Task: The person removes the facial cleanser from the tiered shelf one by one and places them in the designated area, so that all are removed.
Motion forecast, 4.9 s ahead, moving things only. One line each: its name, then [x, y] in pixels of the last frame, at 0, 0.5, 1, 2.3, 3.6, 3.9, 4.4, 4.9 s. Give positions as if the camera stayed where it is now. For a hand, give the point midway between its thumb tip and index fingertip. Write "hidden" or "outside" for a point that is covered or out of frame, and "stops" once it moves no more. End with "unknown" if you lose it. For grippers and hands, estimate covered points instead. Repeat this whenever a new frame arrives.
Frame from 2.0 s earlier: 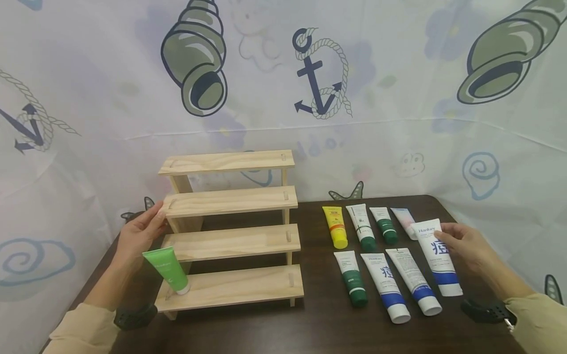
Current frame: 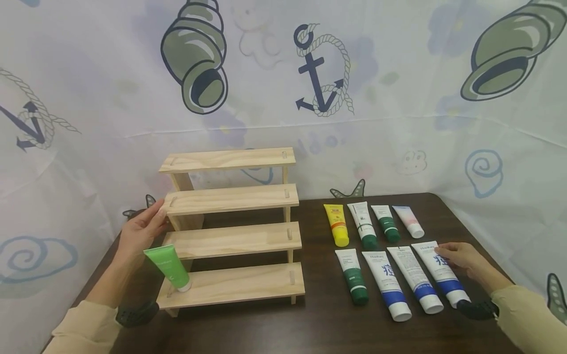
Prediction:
light green tube: [171, 267] [171, 267] [171, 267] [171, 267] [189, 266] [213, 257] [278, 237] [373, 224]
right hand: [429, 248] [428, 237] [363, 208] [179, 246] [182, 247] [206, 236] [271, 213] [367, 200]

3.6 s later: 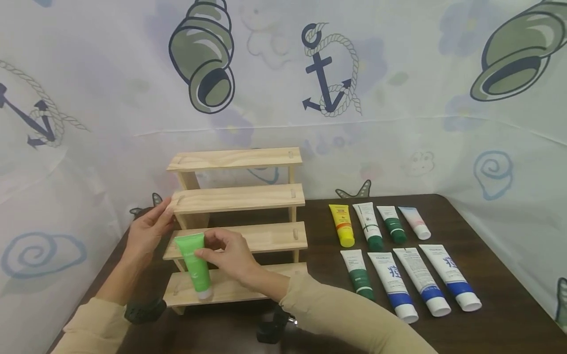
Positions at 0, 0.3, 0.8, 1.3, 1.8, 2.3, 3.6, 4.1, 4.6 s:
light green tube: [196, 265] [219, 256] [284, 237] [380, 225] [457, 238] [475, 259] [473, 270] stops
right hand: [190, 246] [213, 235] [278, 214] [374, 202] [446, 214] [466, 234] [460, 248] [464, 251] [461, 245]

